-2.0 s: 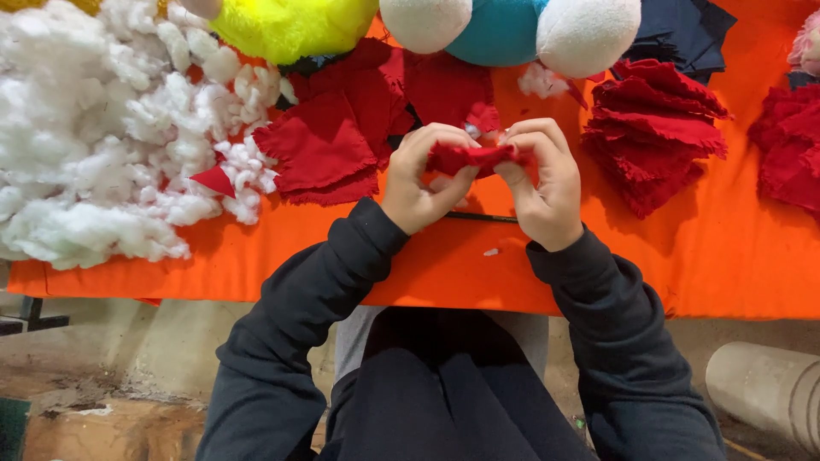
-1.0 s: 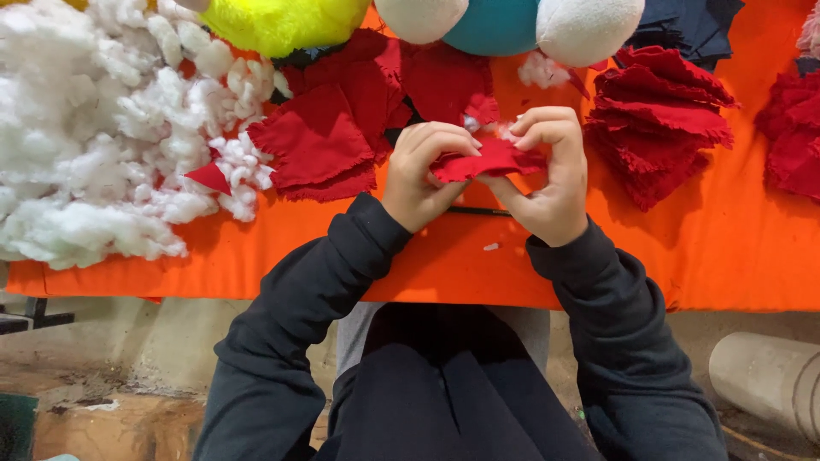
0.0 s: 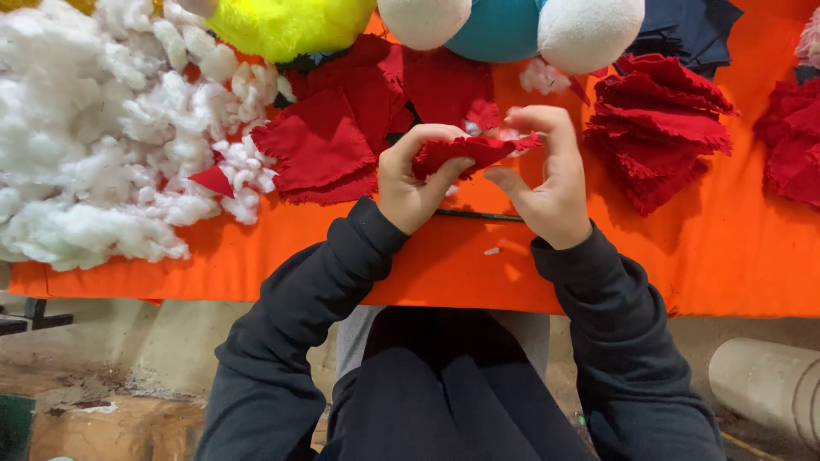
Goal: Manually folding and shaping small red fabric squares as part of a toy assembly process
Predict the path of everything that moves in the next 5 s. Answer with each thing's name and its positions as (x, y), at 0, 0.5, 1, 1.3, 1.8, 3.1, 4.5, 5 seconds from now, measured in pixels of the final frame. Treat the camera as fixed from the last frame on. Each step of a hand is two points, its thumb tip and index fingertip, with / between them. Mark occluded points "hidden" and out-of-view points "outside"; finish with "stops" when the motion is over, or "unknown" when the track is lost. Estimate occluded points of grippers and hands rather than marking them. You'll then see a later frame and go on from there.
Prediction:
stitched red fabric pouch: (471, 152) (441, 143) (443, 119) (504, 126) (500, 133) (481, 160) (514, 132) (505, 151)
left hand: (476, 157)/(464, 139) (448, 129)/(448, 130) (435, 106)/(426, 112) (463, 134)/(460, 139) (449, 118)/(450, 115) (464, 130)/(463, 125) stops
right hand: (480, 167)/(509, 119) (466, 174)/(479, 134) (488, 144)/(485, 140) (570, 107)/(567, 95) (533, 125)/(529, 125) (504, 136)/(500, 151) (503, 142)/(511, 128) (512, 133)/(508, 132)

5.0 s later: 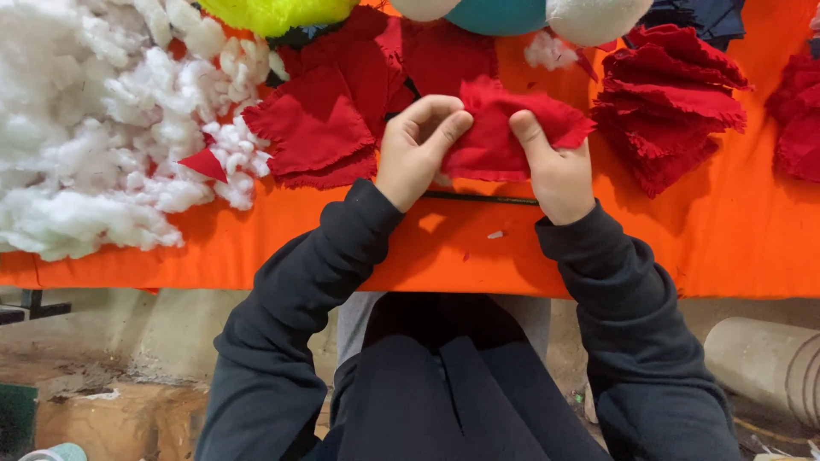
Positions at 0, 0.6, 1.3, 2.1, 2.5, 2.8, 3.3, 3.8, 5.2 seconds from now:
stitched red fabric pouch: (510, 132) (508, 115) (499, 86) (526, 120) (529, 102) (523, 106) (519, 104) (524, 110) (501, 122)
left hand: (467, 114)/(466, 107) (456, 111)/(452, 110) (447, 104)/(438, 100) (477, 126)/(472, 123) (472, 120)/(470, 115) (467, 126)/(465, 121) (474, 120)/(475, 122) (467, 123)/(475, 117) (453, 110)/(465, 102)
right hand: (518, 112)/(514, 112) (531, 106)/(524, 123) (498, 121)/(490, 107) (473, 148)/(478, 123) (498, 130)/(514, 97) (514, 116)/(525, 95) (506, 120)/(515, 106) (524, 107)/(520, 100) (513, 113)/(522, 110)

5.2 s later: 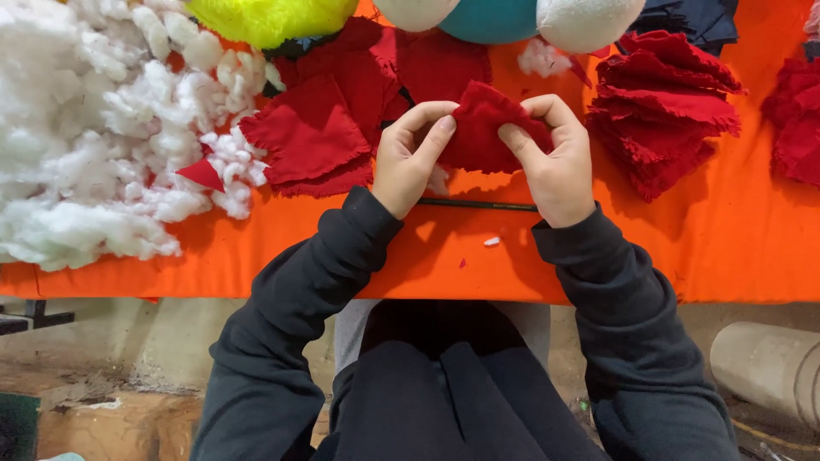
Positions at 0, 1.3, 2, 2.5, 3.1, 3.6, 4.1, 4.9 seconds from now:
stitched red fabric pouch: (493, 129) (468, 134) (487, 117) (484, 109) (498, 100) (502, 86) (491, 98) (486, 127)
left hand: (445, 118)/(457, 109) (474, 126)/(465, 117) (475, 128)/(469, 130) (468, 120)/(467, 115) (474, 127)/(469, 114) (480, 137)/(471, 118) (473, 129)/(467, 119) (474, 142)/(464, 136)
right hand: (505, 120)/(514, 117) (483, 137)/(480, 104) (495, 135)/(504, 93) (492, 127)/(498, 102) (491, 125)/(497, 101) (487, 130)/(496, 106) (483, 144)/(494, 106) (482, 149)/(487, 132)

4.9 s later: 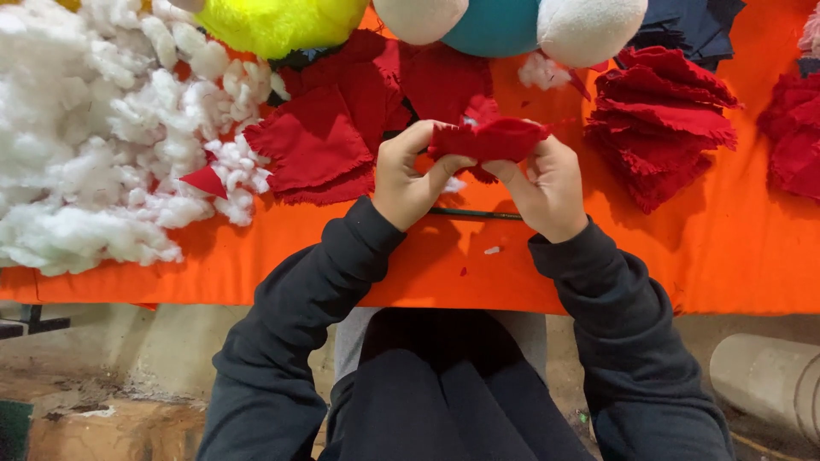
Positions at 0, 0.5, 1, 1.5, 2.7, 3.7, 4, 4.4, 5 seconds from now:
stitched red fabric pouch: (488, 140) (491, 133) (479, 125) (487, 138) (466, 148) (475, 154) stops
left hand: (476, 154)/(467, 148) (480, 145)/(479, 146) (472, 143)/(466, 145) (472, 140)/(469, 131) (469, 163)/(460, 138) (462, 164)/(477, 142) (457, 167)/(470, 143) (455, 186)/(467, 138) (455, 181)/(470, 143)
right hand: (483, 161)/(489, 144) (483, 155)/(485, 140) (503, 135)/(502, 114) (497, 143)/(511, 139) (490, 179)/(495, 171) (499, 148)/(509, 165) (485, 151)/(495, 167) (485, 151)/(493, 163) (489, 150)/(500, 167)

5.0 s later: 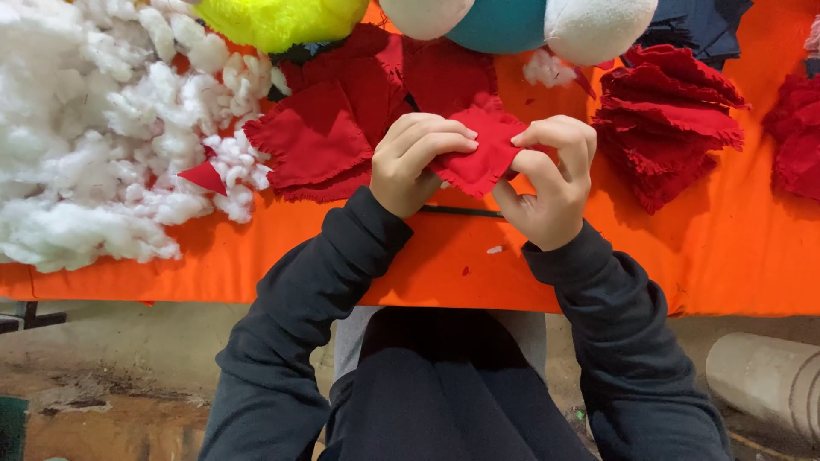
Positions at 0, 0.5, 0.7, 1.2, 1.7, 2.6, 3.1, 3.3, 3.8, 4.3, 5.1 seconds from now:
left hand: (459, 180)/(475, 141) (471, 170)/(467, 154) (472, 163)/(466, 150) (482, 162)/(471, 156) (487, 162)/(473, 154) (476, 144)/(463, 142) (466, 174)/(467, 156) (459, 167)/(461, 148) (466, 173)/(464, 154) (468, 170)/(472, 145) (468, 160)/(475, 148)
right hand: (494, 148)/(505, 166) (485, 157)/(502, 168) (498, 151)/(504, 169) (525, 158)/(509, 177) (486, 161)/(517, 172) (483, 177)/(519, 185) (475, 161)/(507, 179) (482, 172)/(504, 172) (485, 155)/(500, 168) (477, 161)/(500, 175) (487, 159)/(508, 179)

